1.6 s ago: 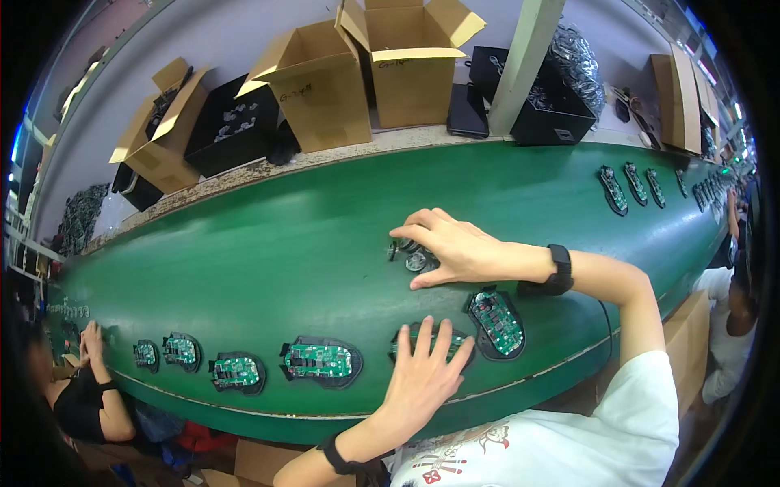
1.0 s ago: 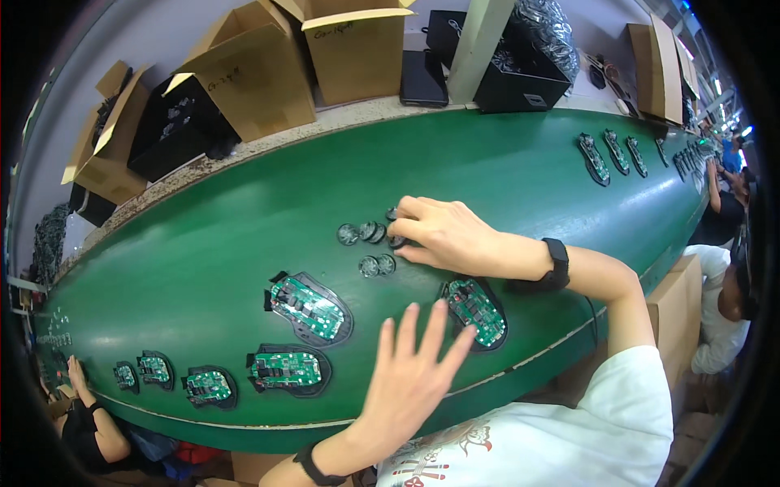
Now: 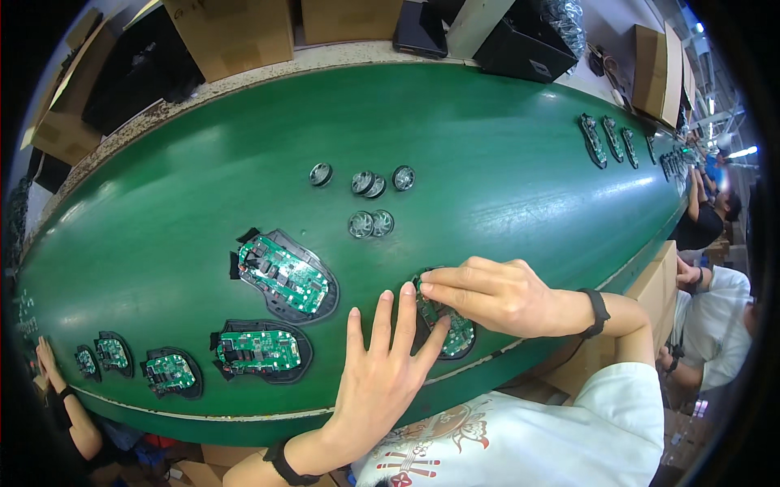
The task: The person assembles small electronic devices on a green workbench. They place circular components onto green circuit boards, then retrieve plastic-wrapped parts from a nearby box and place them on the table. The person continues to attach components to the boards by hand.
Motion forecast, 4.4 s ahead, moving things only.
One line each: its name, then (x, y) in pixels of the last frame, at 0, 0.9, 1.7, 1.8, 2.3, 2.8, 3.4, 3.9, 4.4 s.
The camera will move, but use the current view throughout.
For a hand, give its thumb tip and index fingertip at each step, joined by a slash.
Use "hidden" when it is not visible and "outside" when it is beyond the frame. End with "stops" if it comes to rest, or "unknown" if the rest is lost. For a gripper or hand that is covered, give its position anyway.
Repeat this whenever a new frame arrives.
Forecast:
mouse base with green circuit board: (446, 319) (447, 310) (431, 310) (429, 310) (430, 309) (432, 306) (442, 300) stops
round scroll wheel: (429, 290) (437, 291) (413, 306) (413, 304) (416, 303) (420, 299) (433, 289) stops
left hand: (416, 361)/(443, 315) (417, 351)/(440, 317) (388, 360)/(426, 328) (387, 366)/(425, 331) stops
right hand: (459, 302)/(429, 284) (465, 315)/(445, 283) (472, 332)/(472, 322) (462, 338)/(464, 326) (454, 338)/(454, 327) (459, 338)/(460, 327) (462, 338)/(466, 325) (468, 336)/(470, 325) (467, 339)/(460, 326)

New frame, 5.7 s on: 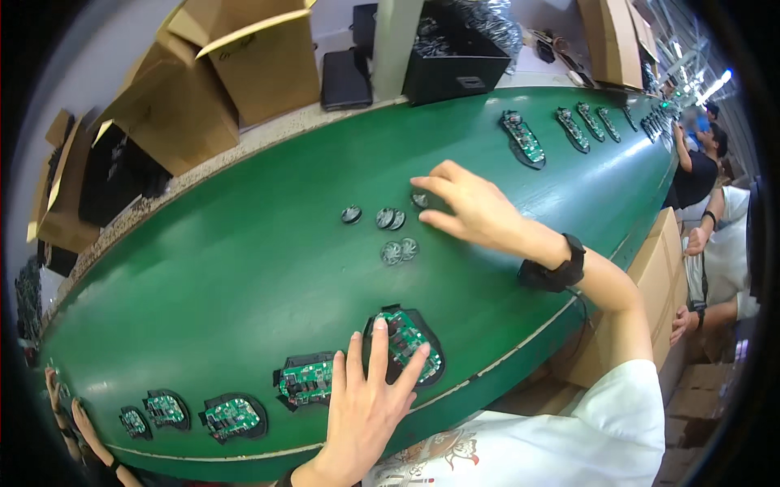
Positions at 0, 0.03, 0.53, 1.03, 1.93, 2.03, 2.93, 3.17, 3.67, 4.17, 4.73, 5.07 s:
mouse base with green circuit board: (407, 345) (407, 345) (413, 345) (413, 339) (416, 327) (419, 328) (426, 332) (427, 333) (430, 329) (436, 325) (440, 324) (506, 269)
mouse base with green circuit board: (311, 380) (311, 380) (311, 380) (311, 380) (311, 380) (311, 380) (311, 380) (311, 380) (311, 380) (311, 380) (311, 380) (360, 353)
round scroll wheel: (420, 200) (420, 199) (402, 326) (400, 322) (407, 320) (409, 317) (409, 325) (409, 327) (412, 322) (417, 315) (420, 306) (494, 250)
left hand: (400, 399)/(422, 351) (399, 397)/(420, 349) (391, 381)/(411, 346) (394, 376)/(412, 340) (398, 369)/(419, 338) (398, 368)/(421, 338) (394, 377)/(426, 347) (394, 376)/(427, 349) (399, 374)/(429, 346) (399, 374)/(434, 343) (399, 395)/(425, 334) (344, 397)/(352, 348)
right hand: (428, 215)/(418, 184) (426, 215)/(418, 186) (426, 332)/(399, 309) (427, 335)/(399, 310) (443, 337)/(423, 312) (444, 333)/(416, 307) (468, 355)/(464, 344) (454, 364)/(452, 351) (453, 358)/(452, 349) (471, 358)/(467, 344) (466, 363)/(463, 343) (510, 317)/(518, 289)

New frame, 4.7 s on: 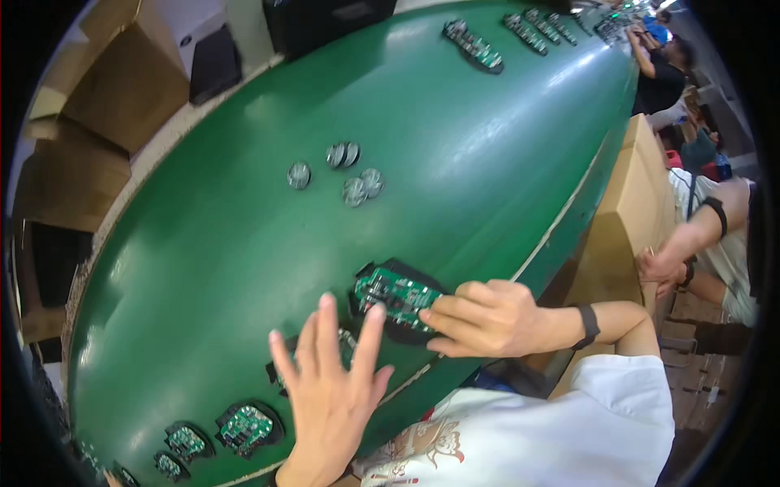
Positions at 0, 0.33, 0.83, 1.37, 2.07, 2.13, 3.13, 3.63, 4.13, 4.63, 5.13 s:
mouse base with green circuit board: (399, 301) (467, 215) (416, 48) stops
mouse base with green circuit board: (305, 363) (325, 340) (329, 339) (336, 331) (352, 341) (346, 347) (348, 340) (342, 334) (346, 332) (353, 325) (351, 329)
round scroll wheel: (369, 290) (448, 197) (394, 24) stops
round scroll wheel: (299, 175) (299, 175) (299, 175) (287, 183) (310, 354) (312, 350) (313, 339) (316, 340) (314, 335) (323, 324) (323, 329)
left hand: (380, 370)/(387, 308) (326, 386)/(315, 341) (307, 369)/(323, 332) (356, 375)/(354, 335) (346, 383)/(343, 347) (349, 382)/(345, 347) (352, 376)/(354, 341) (347, 374)/(348, 340) (351, 371)/(347, 339) (355, 376)/(354, 333) (355, 388)/(358, 340)
right hand: (441, 326)/(433, 309) (482, 262)/(487, 230) (404, 123)/(396, 79) (299, 200)/(282, 168) (346, 348)/(298, 340) (348, 345)/(300, 340) (357, 331)/(311, 322) (365, 331)/(318, 322) (374, 335)/(334, 326) (397, 325)/(371, 312) (389, 350)/(384, 340)

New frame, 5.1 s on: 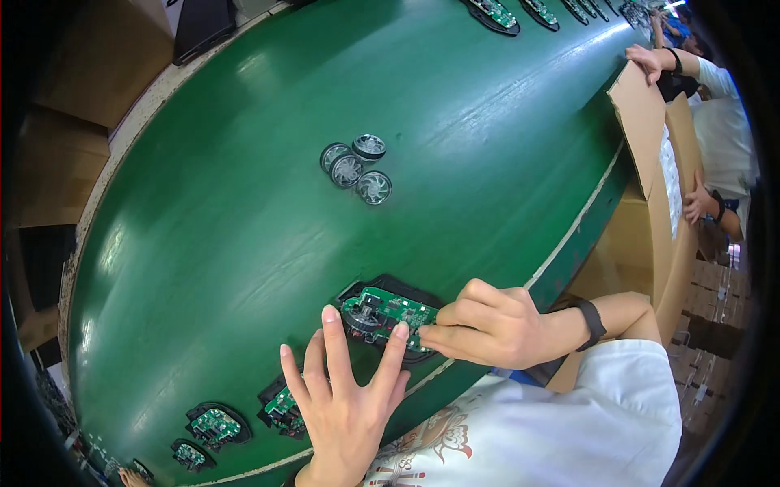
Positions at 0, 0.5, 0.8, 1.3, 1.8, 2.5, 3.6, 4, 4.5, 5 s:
mouse base with green circuit board: (391, 317) (390, 314) (393, 313) (389, 313) (395, 312) (399, 320) (319, 82) stops
mouse base with green circuit board: (286, 405) (286, 405) (286, 405) (286, 405) (286, 405) (312, 383) (307, 370) (311, 362) (333, 373) (330, 381)
round scroll wheel: (363, 319) (363, 314) (366, 313) (363, 313) (365, 314) (364, 318) (287, 54) stops
round scroll wheel: (346, 170) (346, 170) (346, 170) (346, 170) (346, 170) (346, 170) (346, 170) (391, 154) (297, 304) (300, 307)
round scroll wheel: (334, 157) (334, 157) (334, 157) (334, 157) (334, 157) (334, 157) (381, 148) (398, 145) (305, 297) (307, 292)
round scroll wheel: (374, 187) (374, 187) (374, 187) (374, 187) (374, 187) (374, 187) hidden hidden (312, 312) (310, 330)
round scroll wheel: (369, 147) (369, 147) (369, 147) (369, 147) (369, 147) (369, 147) (369, 147) (358, 182) (344, 225) (332, 266)
left hand: (390, 380)/(401, 330) (391, 377)/(402, 328) (395, 374)/(405, 326) (390, 371)/(404, 321) (391, 368)/(406, 319) (327, 419)/(295, 376) (305, 392)/(313, 359) (339, 405)/(324, 368) (343, 411)/(333, 382) (324, 413)/(334, 381)
right hand: (434, 339)/(432, 329) (429, 330)/(430, 328) (438, 333)/(438, 322) (442, 333)/(428, 331) (441, 333)/(432, 328) (449, 350)/(431, 302) (366, 163)/(371, 65) (379, 188)/(372, 142) (329, 315)/(271, 311) (334, 332)/(292, 330)

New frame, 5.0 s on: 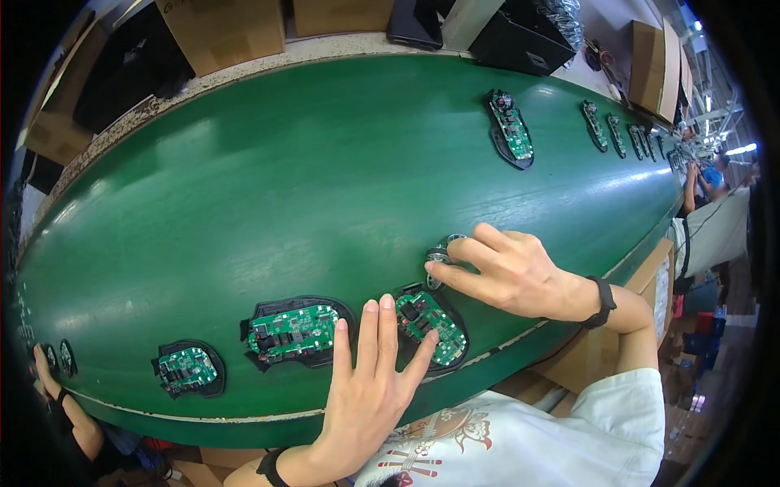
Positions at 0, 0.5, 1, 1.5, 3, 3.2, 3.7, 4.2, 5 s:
mouse base with green circuit board: (430, 328) (432, 331) (434, 325) (430, 319) (438, 316) (440, 313) (398, 139) (408, 127) (408, 127)
mouse base with green circuit board: (296, 332) (296, 332) (296, 332) (296, 332) (296, 332) (296, 332) (296, 332) (329, 313) (378, 309)
round scroll wheel: (438, 256) (446, 227) (446, 227) (446, 227) (446, 227) (446, 227) (464, 230) (462, 199) (370, 284)
round scroll wheel: (446, 247) (467, 240) (467, 240) (467, 240) (467, 240) (467, 240) (473, 224) (478, 208) (491, 214)
round scroll wheel: (435, 278) (416, 310) (421, 304) (418, 305) (427, 300) (425, 293) (381, 106) (391, 99) (391, 99)
round scroll wheel: (457, 242) (509, 247) stops
left hand: (397, 367)/(432, 331) (404, 365)/(425, 326) (403, 359)/(430, 324) (405, 353)/(422, 323) (399, 358)/(436, 326) (400, 354)/(431, 315) (370, 154)/(385, 129) (309, 358)/(324, 300) (364, 359)/(381, 311)
right hand: (467, 278)/(442, 262) (446, 312)/(413, 300) (447, 315)/(420, 293) (443, 321)/(419, 296) (468, 346)/(471, 330) (497, 279)/(498, 250) (464, 245)/(453, 209) (465, 207)/(458, 184) (404, 292)/(378, 277)

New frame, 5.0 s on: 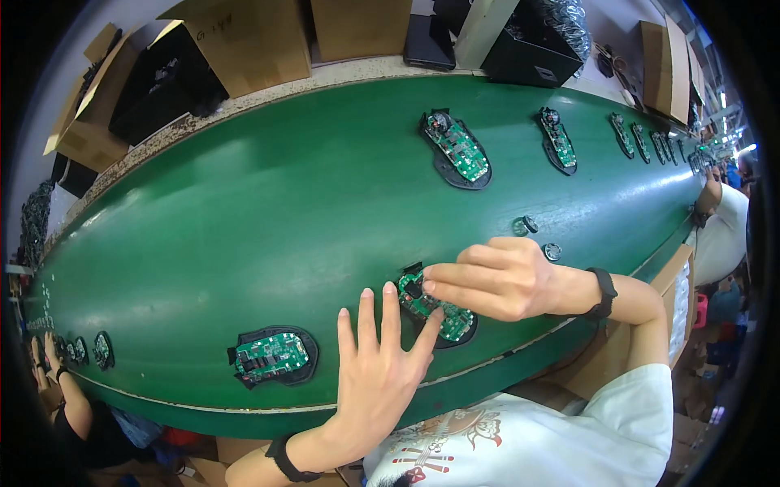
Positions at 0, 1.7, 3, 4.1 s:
mouse base with green circuit board: (438, 307) (437, 294) (426, 306) (369, 159)
mouse base with green circuit board: (273, 357) (273, 357) (273, 357) (287, 334)
round scroll wheel: (428, 286) (424, 282) (403, 302) (350, 137)
round scroll wheel: (525, 225) (525, 225) (525, 225) (460, 245)
round scroll wheel: (552, 252) (552, 252) (552, 252) (478, 253)
left hand: (415, 354)/(434, 310) (420, 339)/(437, 305) (392, 341)/(430, 315) (291, 353)/(292, 298)
right hand: (458, 293)/(437, 280) (459, 302)/(435, 283) (461, 328)/(463, 316) (460, 262)/(453, 234)

